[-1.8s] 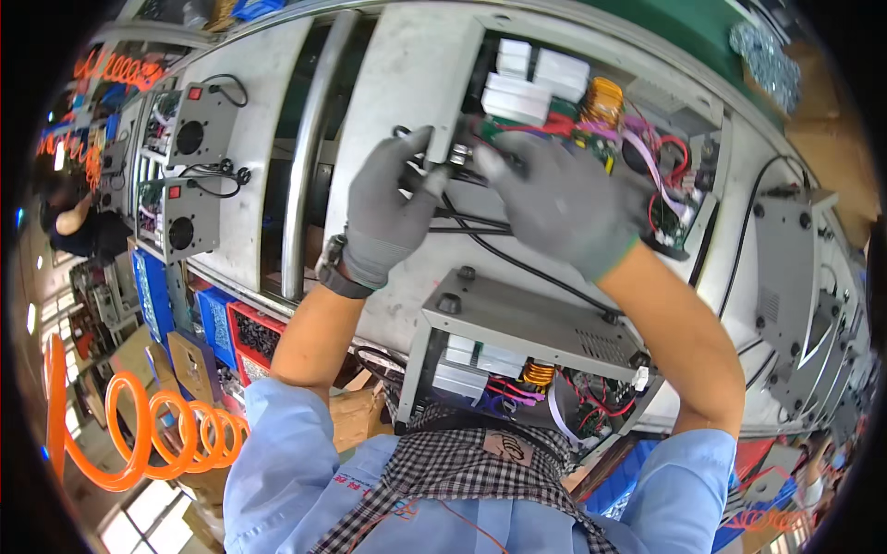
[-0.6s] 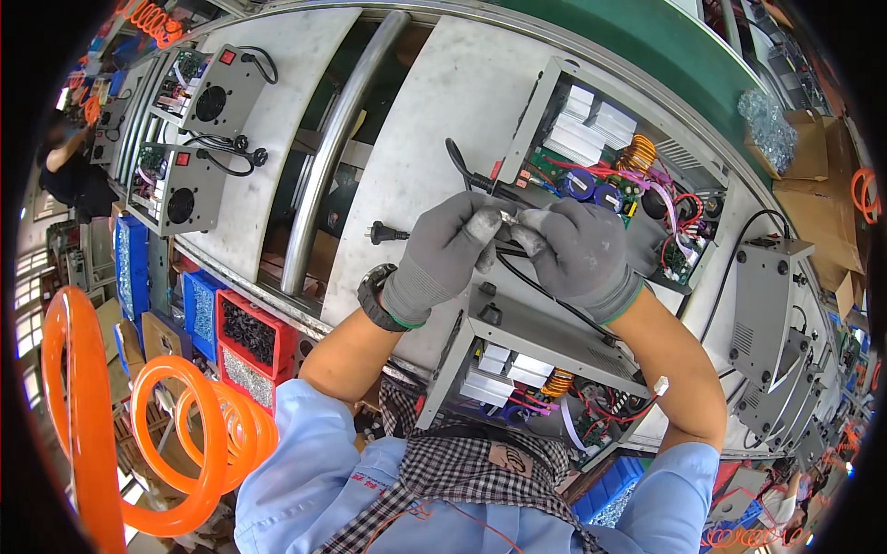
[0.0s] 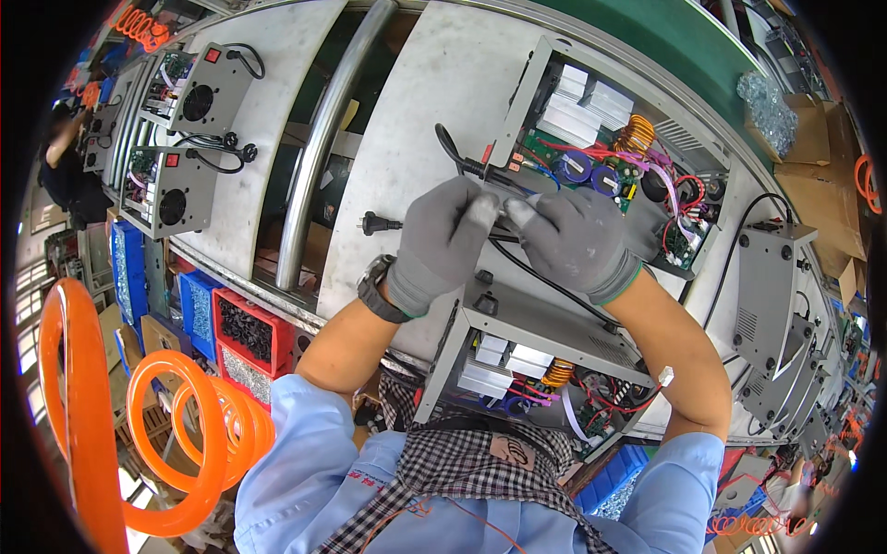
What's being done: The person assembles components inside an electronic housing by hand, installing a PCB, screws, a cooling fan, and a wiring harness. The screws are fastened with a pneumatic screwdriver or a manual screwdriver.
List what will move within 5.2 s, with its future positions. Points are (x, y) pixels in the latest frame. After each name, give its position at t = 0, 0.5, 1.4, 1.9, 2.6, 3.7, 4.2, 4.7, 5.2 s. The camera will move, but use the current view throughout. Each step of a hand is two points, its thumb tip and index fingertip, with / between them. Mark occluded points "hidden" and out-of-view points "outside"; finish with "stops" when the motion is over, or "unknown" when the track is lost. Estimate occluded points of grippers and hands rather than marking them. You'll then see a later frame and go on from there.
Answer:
red wires with pink terminals: (596, 151) (596, 151) (607, 153) (582, 166) (544, 168) (601, 158) (578, 144) (554, 196) (543, 172)
left hand: (500, 201)/(495, 197) (493, 181)/(486, 132) (490, 182)/(490, 148) (505, 183)/(504, 150) (499, 184)/(504, 147) (500, 189)/(503, 152) (501, 185)/(505, 147) (504, 190)/(509, 150) (510, 189)/(512, 149)
right hand: (524, 222)/(523, 209) (544, 194)/(548, 183) (624, 163)/(625, 144) (593, 182)/(599, 183) (547, 183)/(548, 168) (594, 160)/(598, 153) (584, 143)/(582, 134) (578, 218)/(557, 191) (568, 208)/(562, 182)

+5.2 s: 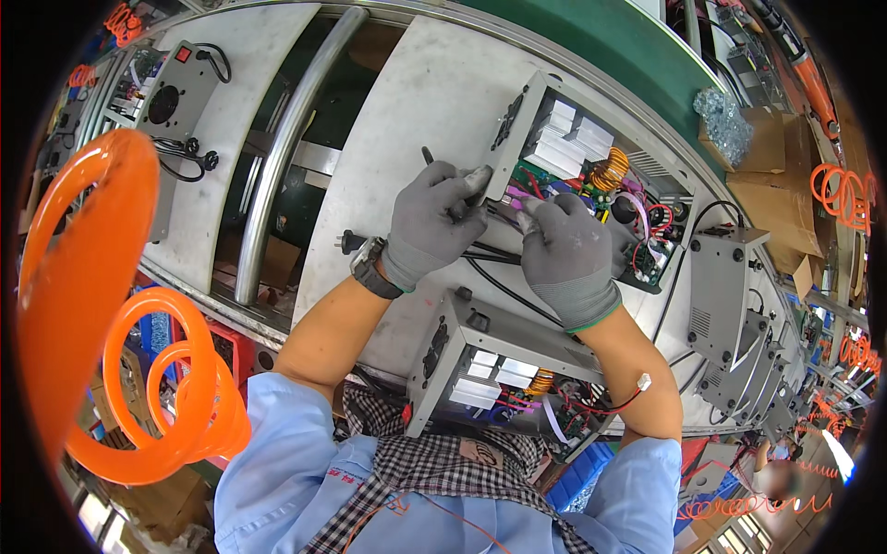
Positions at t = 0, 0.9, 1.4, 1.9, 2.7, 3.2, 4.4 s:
open grey metal electronics housing: (520, 377) (523, 380) (510, 378) (502, 360) (500, 357) (498, 343) (505, 294)
red wire with white connector: (628, 402) (628, 402) (615, 397) (602, 437) (573, 396) (572, 378) (588, 362)
red wires with pink terminals: (517, 198) (503, 153) stops
left hand: (475, 210)/(480, 171) (490, 358)/(510, 329) (617, 361)/(612, 335) (559, 404)/(580, 396) (549, 396)/(545, 388) (536, 395)/(546, 379) (514, 429)/(529, 426)
right hand: (532, 228)/(526, 204) (568, 399)/(591, 370) (581, 391)/(602, 366) (602, 354)/(614, 333) (611, 359)/(623, 340) (613, 360)/(626, 340) (626, 329)/(632, 316)

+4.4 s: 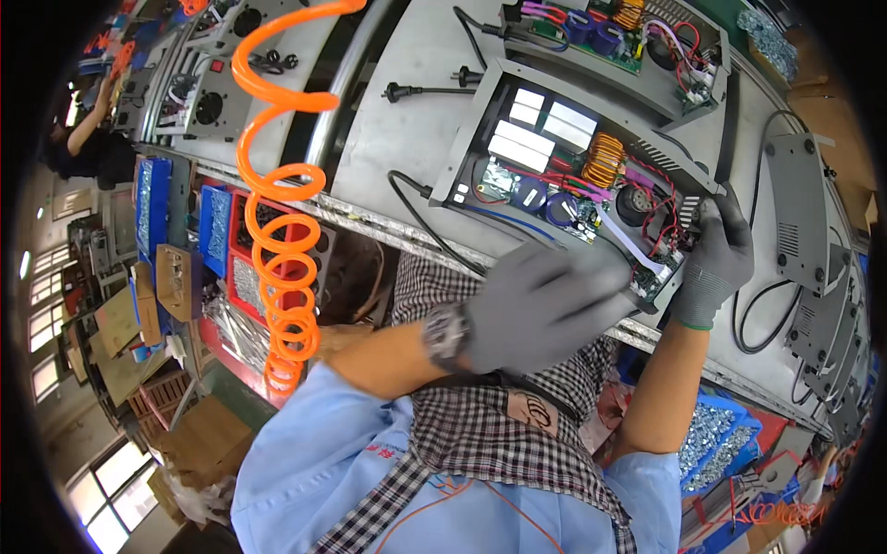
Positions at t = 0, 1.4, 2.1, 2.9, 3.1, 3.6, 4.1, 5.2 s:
left hand: (589, 301)/(607, 292) (455, 303)/(451, 270) (435, 239)/(428, 226) (436, 196)/(425, 159) (442, 203)/(425, 160) (439, 246)/(425, 218) (480, 312)/(465, 258) (450, 217)/(426, 181)
right hand: (707, 204)/(711, 193) (486, 230)/(483, 204) (475, 257)/(453, 227) (481, 200)/(484, 182) (511, 237)/(508, 209) (508, 262)/(509, 252) (489, 292)/(480, 270) (509, 228)/(504, 209)

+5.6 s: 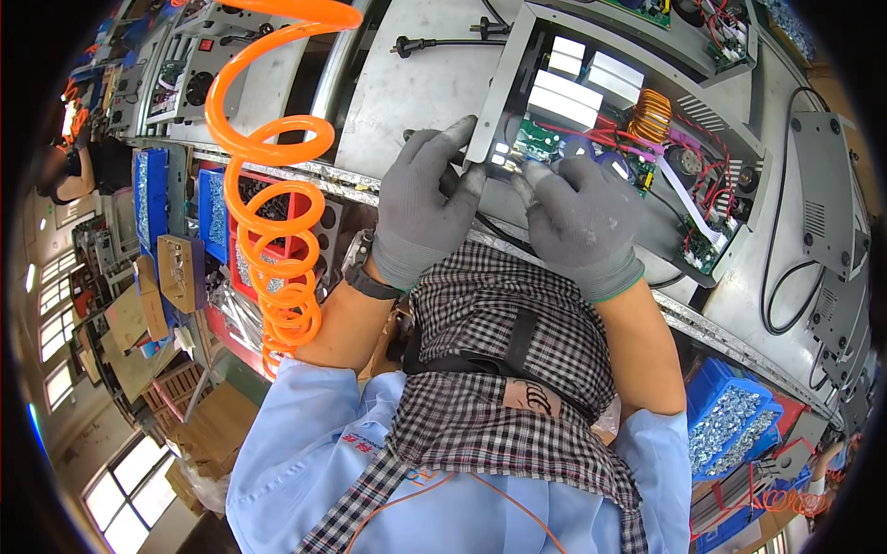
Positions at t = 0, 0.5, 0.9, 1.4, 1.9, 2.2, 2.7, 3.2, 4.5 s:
red wires with pink terminals: (621, 141) (621, 141) (630, 150) (599, 160) (574, 154) (543, 172) (545, 165) (616, 184) (565, 180)
left hand: (472, 173)/(463, 120) (475, 170)/(475, 120) (478, 187)/(473, 139) (495, 191)/(492, 144) (499, 195)/(499, 146) (501, 189)/(502, 140) (505, 193)/(506, 143) (495, 197)/(494, 152) (511, 201)/(516, 158)
right hand: (539, 197)/(529, 172) (533, 188)/(524, 163) (642, 193)/(662, 157) (611, 193)/(615, 170) (565, 163)/(579, 149) (567, 203)/(553, 165) (550, 187)/(551, 168) (615, 196)/(626, 178) (570, 221)/(564, 190)

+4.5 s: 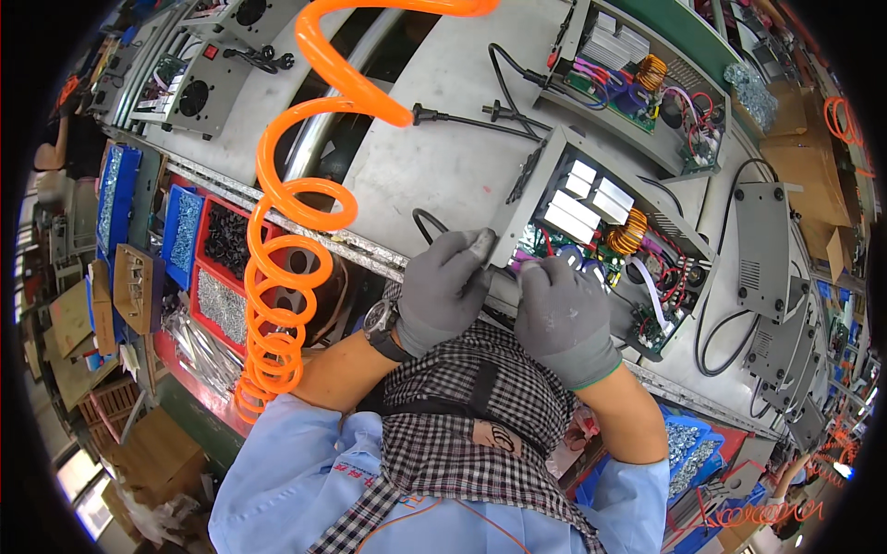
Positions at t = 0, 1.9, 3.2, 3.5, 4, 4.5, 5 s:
open grey metal electronics housing: (603, 238) (580, 245) (574, 270) (574, 274) (609, 270) stops
flat metal bracket strip: hidden hidden (197, 309) (179, 325) (481, 299) (442, 243) (397, 180)
red wires with pink terminals: (529, 255) hidden hidden hidden (685, 248) stops
left hand: (479, 269)/(490, 233) (298, 371)/(293, 373) (213, 316)/(212, 320) (198, 341)/(202, 337) (400, 258)/(395, 241) (366, 231)/(362, 201) (388, 234)/(395, 181)
right hand: (530, 290)/(528, 264) (568, 291)/(561, 271) (538, 281)/(532, 265) (541, 284)/(535, 266) (571, 365)/(580, 350) (643, 418)/(656, 415) (661, 428)/(664, 428)

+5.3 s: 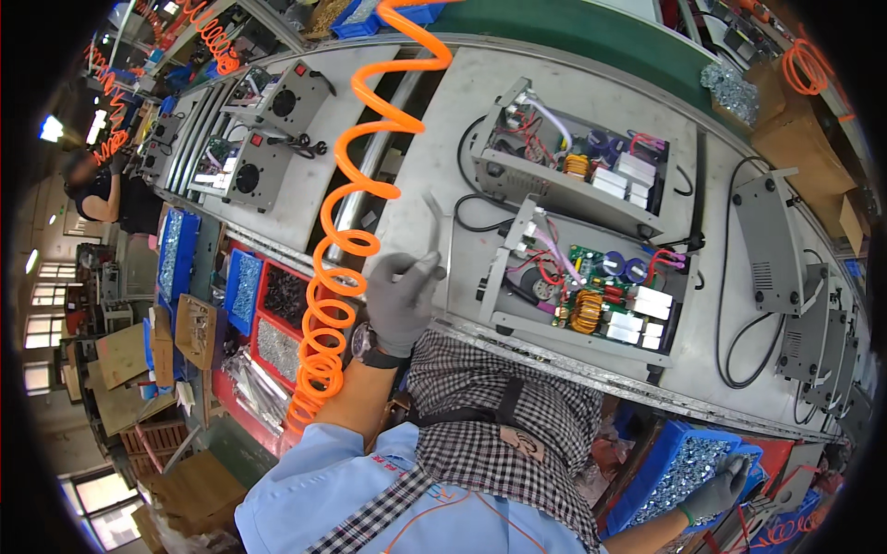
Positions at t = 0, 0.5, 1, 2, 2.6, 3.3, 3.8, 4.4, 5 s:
flat metal bracket strip: (434, 242) (551, 321) (580, 303) (573, 209) (564, 209) (561, 204) (559, 204) (552, 201) hidden
left hand: (437, 280)/(438, 249) (552, 355)/(581, 344) (576, 360)/(621, 354) (579, 226)/(591, 201) (570, 224)/(582, 200) (565, 223)/(577, 199) (563, 227)/(573, 200) (561, 217)/(570, 194) (534, 155)/(535, 138)
right hand: (734, 456)/(738, 451) (602, 256)/(602, 225) (587, 251)/(579, 229) (508, 177)/(510, 175) (503, 171)/(507, 164) (498, 174)/(500, 166) (500, 169)/(503, 164) (499, 168)/(498, 162) (739, 337)/(741, 332)

